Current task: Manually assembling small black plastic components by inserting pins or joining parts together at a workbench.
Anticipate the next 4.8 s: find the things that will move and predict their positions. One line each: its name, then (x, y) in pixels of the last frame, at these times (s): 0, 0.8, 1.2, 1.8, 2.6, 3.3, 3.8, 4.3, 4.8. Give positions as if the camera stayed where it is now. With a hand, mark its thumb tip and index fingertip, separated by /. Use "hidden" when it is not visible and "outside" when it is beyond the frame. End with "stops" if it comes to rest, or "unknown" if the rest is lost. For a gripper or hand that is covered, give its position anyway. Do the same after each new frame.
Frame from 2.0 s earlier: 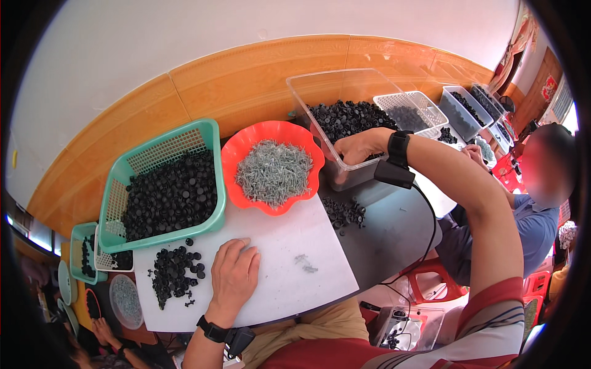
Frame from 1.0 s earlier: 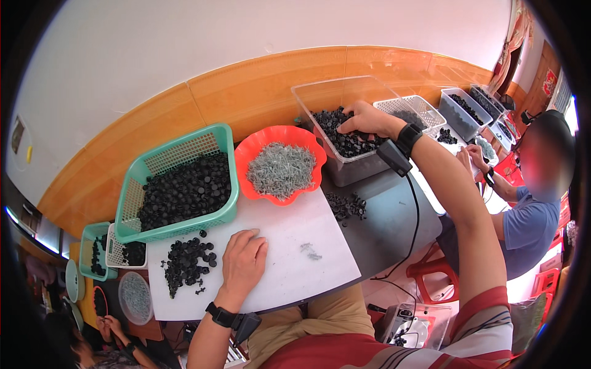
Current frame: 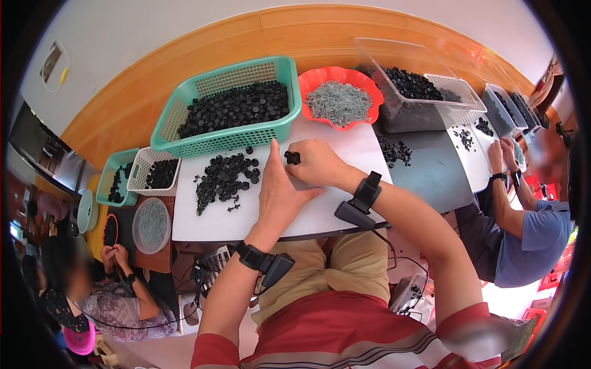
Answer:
handful of black plastic caps: (294, 159) (296, 171) (302, 175) (306, 177) (314, 177) (314, 177) (320, 180) (316, 178) (306, 177)
left hand: (320, 189)/(269, 139) (317, 192)/(282, 149) (312, 193)/(287, 155) (318, 195)/(289, 155) (316, 198)/(300, 168) (321, 191)/(306, 159) (336, 165)/(331, 148) (326, 169)/(320, 158) (314, 163)/(305, 151)
right hand: (289, 167)/(297, 161) (294, 176)/(296, 163) (301, 181)/(302, 167) (304, 164)/(298, 154) (395, 118)/(384, 110) (390, 122)/(391, 118) (388, 123)/(390, 118) (386, 111)/(388, 108) (398, 69)/(399, 75)

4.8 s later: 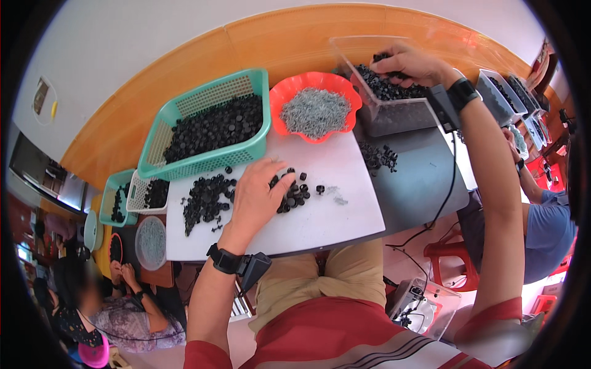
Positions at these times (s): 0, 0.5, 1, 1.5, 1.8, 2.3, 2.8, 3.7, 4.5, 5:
handful of black plastic caps: (392, 66) (292, 177) (271, 199) (278, 207) (280, 206) (283, 196) stops
black plastic wheel cap: hidden hidden hidden hidden hidden (310, 213) (310, 213) (303, 229) (301, 242) (307, 248)
left hand: (291, 179)/(282, 167) (301, 225)/(252, 182) (305, 221)/(243, 181) (302, 218)/(250, 180) (301, 218)/(254, 180) (300, 216)/(266, 181) (301, 212)/(270, 177) (299, 237)/(294, 221) (300, 249)/(300, 239) (304, 254)/(305, 245)
right hand: (373, 69)/(376, 74) (288, 191)/(295, 187) (278, 210)/(280, 203) (283, 211)/(277, 199) (284, 209)/(271, 195) (323, 208)/(320, 196) (324, 209)/(321, 198) (314, 238)/(311, 226) (352, 192)/(346, 185) (340, 184)/(335, 178)

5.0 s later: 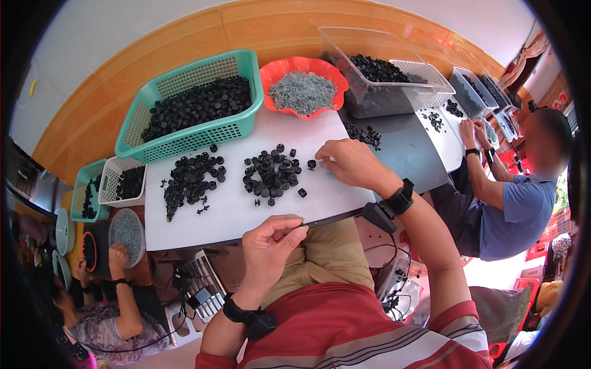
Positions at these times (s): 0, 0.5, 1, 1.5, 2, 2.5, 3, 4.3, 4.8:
black plastic wheel cap: (302, 225) (304, 228) (305, 226) (302, 222) (301, 221) (307, 227) (315, 230) (331, 217) (324, 218)
small metal pin: hidden hidden (328, 161) (335, 161) (306, 218) (312, 225) (318, 228) hidden (333, 214)
left hand: (300, 231)/(300, 222) (303, 234)/(302, 223) (301, 234)/(301, 224) (299, 228)/(299, 217) (298, 229)/(297, 216) (303, 235)/(302, 225) (312, 239)/(310, 226) (325, 221)/(324, 212) (313, 219)/(318, 209)
right hand: (328, 163)/(322, 157) (333, 164)/(326, 160) (338, 164)/(333, 160) (341, 169)/(337, 162) (312, 220)/(307, 216) (321, 226)/(319, 223) (328, 231)/(323, 226) (334, 226)/(332, 204) (325, 229)/(321, 207)

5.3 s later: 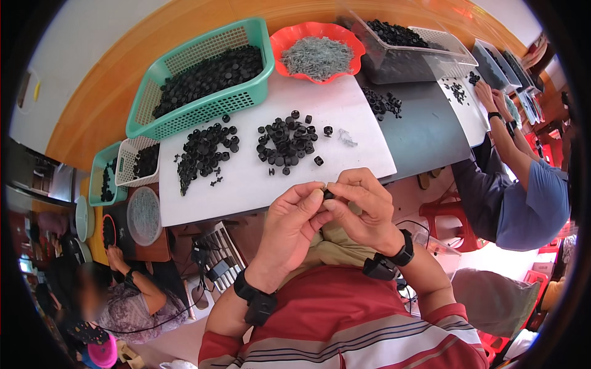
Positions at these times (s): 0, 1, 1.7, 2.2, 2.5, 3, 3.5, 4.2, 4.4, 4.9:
black plastic wheel cap: (328, 194) (367, 190) (378, 192) (350, 189) (349, 189) (349, 187) (340, 192) stops
black plastic wheel cap: (319, 161) (318, 163) (326, 172) (332, 190) (332, 194) (325, 192) (324, 190) (329, 191) stops
small metal pin: (353, 185) (359, 187) (371, 189) hidden hidden hidden hidden hidden hidden hidden
left hand: (314, 194)/(321, 185) (313, 170)/(314, 157) (327, 179)/(325, 168) (330, 193)/(326, 186) (329, 199)/(320, 194) (313, 191)/(318, 183) (312, 193)/(318, 182) (316, 193)/(321, 182) (318, 194)/(325, 182) (322, 198)/(327, 186)
right hand: (327, 202)/(328, 187) (360, 197)/(370, 183) (372, 199)/(382, 183) (343, 200)/(349, 183) (341, 201)/(346, 182) (344, 197)/(347, 178) (338, 200)/(339, 184) (335, 200)/(336, 183) (336, 201)/(336, 183) (338, 205)/(342, 187)

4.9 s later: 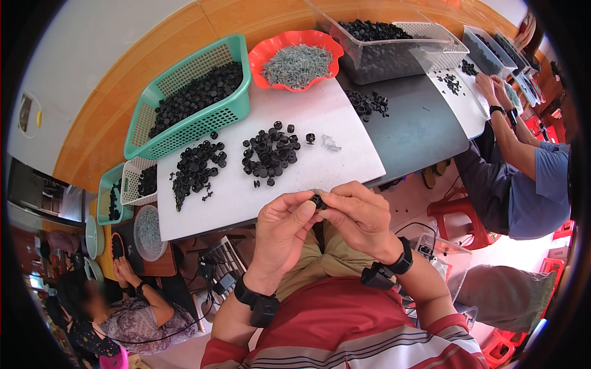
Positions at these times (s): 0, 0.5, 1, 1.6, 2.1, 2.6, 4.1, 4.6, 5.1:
black plastic wheel cap: (319, 202) (320, 203) (321, 203) (326, 205) (326, 221) (313, 226) hidden hidden hidden
black plastic wheel cap: (315, 200) (315, 201) (317, 202) (323, 204) (323, 220) (309, 225) hidden hidden hidden
left hand: (305, 206)/(310, 193) (308, 209)/(312, 195) (312, 211)/(314, 196) (317, 210)/(319, 200) (317, 221)/(311, 209) (306, 229)/(300, 215) (270, 213)/(266, 205) (277, 218)/(273, 211) (286, 222)/(282, 215)
right hand: (322, 212)/(322, 194) (322, 213)/(321, 196) (326, 213)/(324, 196) (326, 214)/(331, 203) (326, 229)/(316, 212) (311, 234)/(302, 218) (320, 149)/(314, 137) (318, 149)/(319, 139) (317, 152)/(315, 143)

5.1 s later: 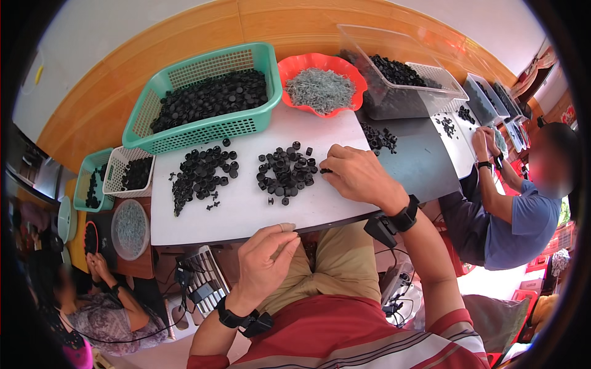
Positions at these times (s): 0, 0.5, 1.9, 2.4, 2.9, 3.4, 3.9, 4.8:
small black plastic wheel piece: (325, 171) (320, 185) (323, 238) (323, 239) (325, 241) (321, 236) (320, 228) (330, 236)
small metal pin: hidden hidden hidden hidden hidden (351, 161) (327, 229) (332, 236)
left hand: (295, 241)/(293, 234) (298, 242)/(297, 234) (315, 239)/(319, 229) (316, 242)/(321, 232) (318, 244)/(323, 235) (314, 240)/(317, 230) (309, 231)/(314, 221) (320, 240)/(322, 232)
right hand: (329, 177)/(328, 168) (327, 189)/(324, 181) (357, 168)/(351, 160) (352, 159)/(342, 155) (354, 163)/(342, 157) (358, 166)/(354, 161) (335, 234)/(332, 227) (335, 242)/(333, 233)

